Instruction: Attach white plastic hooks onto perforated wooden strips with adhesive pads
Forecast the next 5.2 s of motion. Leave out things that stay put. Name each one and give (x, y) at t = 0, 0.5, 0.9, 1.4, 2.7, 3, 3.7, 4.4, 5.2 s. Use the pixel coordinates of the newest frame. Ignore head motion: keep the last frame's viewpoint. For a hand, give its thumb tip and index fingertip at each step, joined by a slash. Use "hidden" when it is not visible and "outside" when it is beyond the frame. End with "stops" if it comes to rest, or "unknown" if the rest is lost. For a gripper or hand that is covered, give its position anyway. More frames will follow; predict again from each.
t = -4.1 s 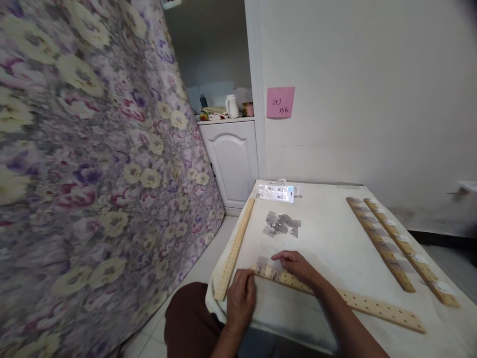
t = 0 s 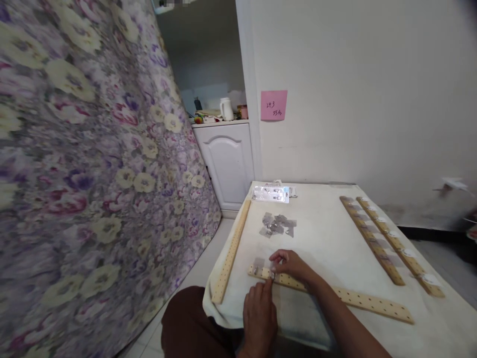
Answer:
perforated wooden strip: (328, 292) (322, 288) (323, 289) (317, 286) (299, 277) stops
clear adhesive hook: (272, 270) (263, 252) stops
clear adhesive hook: hidden hidden hidden hidden (294, 223) (294, 244) (286, 266) (277, 259) (276, 259)
right hand: (273, 270)/(270, 261) (311, 289)/(308, 276) (315, 293)/(311, 282) (308, 286)/(306, 279) (302, 229)/(298, 227) (304, 243)/(298, 241) (287, 261)/(286, 260) (278, 256)/(276, 254) (279, 255)/(276, 254)

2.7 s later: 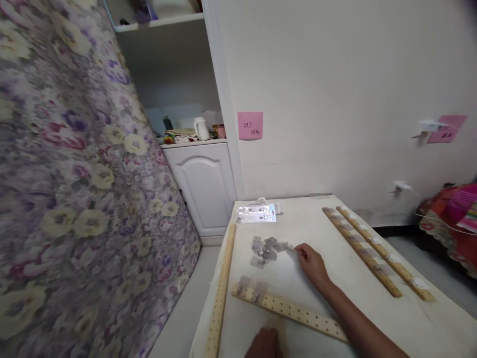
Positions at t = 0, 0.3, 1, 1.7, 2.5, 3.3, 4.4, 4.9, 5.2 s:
clear adhesive hook: (290, 248) (295, 274) (291, 306) (279, 300) stops
right hand: (300, 254)/(295, 251) (306, 272)/(299, 270) (293, 301)/(291, 299) (280, 294)/(277, 292) (280, 293)/(277, 291) (281, 294)/(277, 291) (280, 303)/(276, 292) stops

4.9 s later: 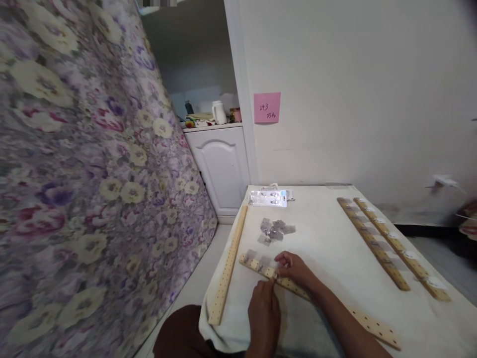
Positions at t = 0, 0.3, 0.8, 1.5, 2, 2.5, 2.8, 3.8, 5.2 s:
clear adhesive hook: hidden hidden (288, 231) (289, 238) (298, 266) (299, 276) stops
left hand: (270, 292)/(276, 281) (271, 291)/(275, 281) (269, 290)/(273, 281) (270, 288)/(273, 280) (272, 289)/(274, 280) (287, 309)/(291, 298) (292, 318)/(296, 291) (293, 324)/(297, 292) (292, 317)/(298, 292)
right hand: (279, 273)/(276, 262) (279, 271)/(278, 263) (284, 244)/(282, 238) (285, 245)/(287, 240) (309, 276)/(303, 263) (305, 282)/(297, 272) (303, 281)/(294, 273) (302, 278)/(293, 272) (299, 284)/(295, 272)

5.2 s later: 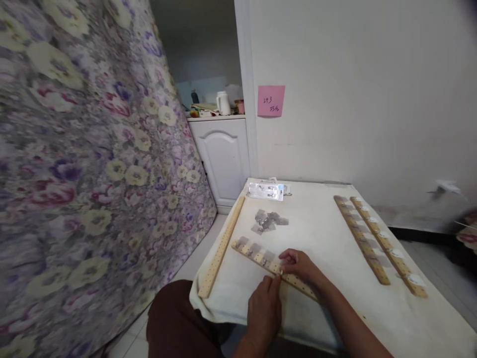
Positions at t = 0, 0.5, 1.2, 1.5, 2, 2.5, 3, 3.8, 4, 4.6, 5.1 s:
clear adhesive hook: hidden hidden (279, 222) (284, 230) (312, 263) (304, 278) (300, 276) stops
right hand: (283, 271)/(281, 260) (288, 261)/(285, 257) (283, 224)/(285, 222) (290, 232)/(292, 230) (319, 263)/(315, 256) (310, 277)/(305, 273) (307, 273)/(300, 269) (308, 272)/(301, 268) (309, 272)/(300, 268) (308, 272)/(300, 268) (303, 278)/(299, 268)

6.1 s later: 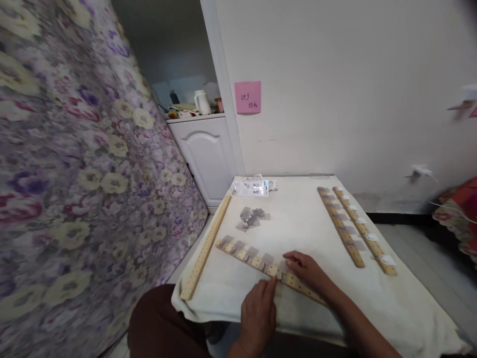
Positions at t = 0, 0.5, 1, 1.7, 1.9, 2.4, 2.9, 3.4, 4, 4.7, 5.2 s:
clear adhesive hook: hidden hidden hidden (302, 247) (310, 266) (307, 280) (304, 278) stops
left hand: (266, 303)/(276, 278) (256, 246)/(261, 245) (265, 215)/(260, 213) (291, 248)/(294, 251) (300, 271)/(304, 273) (298, 309)/(302, 314) (296, 305)/(303, 301) (292, 310)/(304, 289) (291, 311)/(303, 289) stops
right hand: (289, 262)/(284, 258) (298, 258)/(297, 257) (298, 254)/(296, 253) (311, 249)/(308, 247) (316, 259)/(315, 262) (312, 274)/(310, 277) (309, 271)/(307, 274) (310, 271)/(308, 273) (310, 270)/(309, 274) (304, 279)/(305, 270) (304, 278)/(304, 270)

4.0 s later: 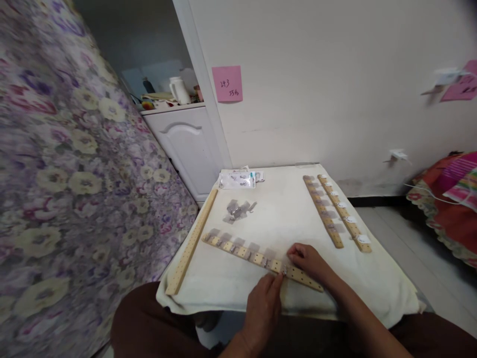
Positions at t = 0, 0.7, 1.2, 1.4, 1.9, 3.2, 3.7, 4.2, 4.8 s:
clear adhesive hook: hidden hidden hidden hidden (250, 207) (299, 253) (308, 269) stops
left hand: (274, 297)/(285, 275) (273, 297)/(285, 274) (272, 299)/(285, 276) (273, 298)/(284, 276) (244, 220)/(248, 218) (299, 253)/(294, 267) (302, 312)/(310, 309) (298, 308)/(307, 286) (298, 307)/(309, 285)
right hand: (292, 257)/(291, 260) (286, 266)/(287, 257) (286, 265)/(287, 257) (288, 258)/(288, 255) (292, 250)/(292, 251) (304, 248)/(306, 251) (308, 265)/(307, 262) stops

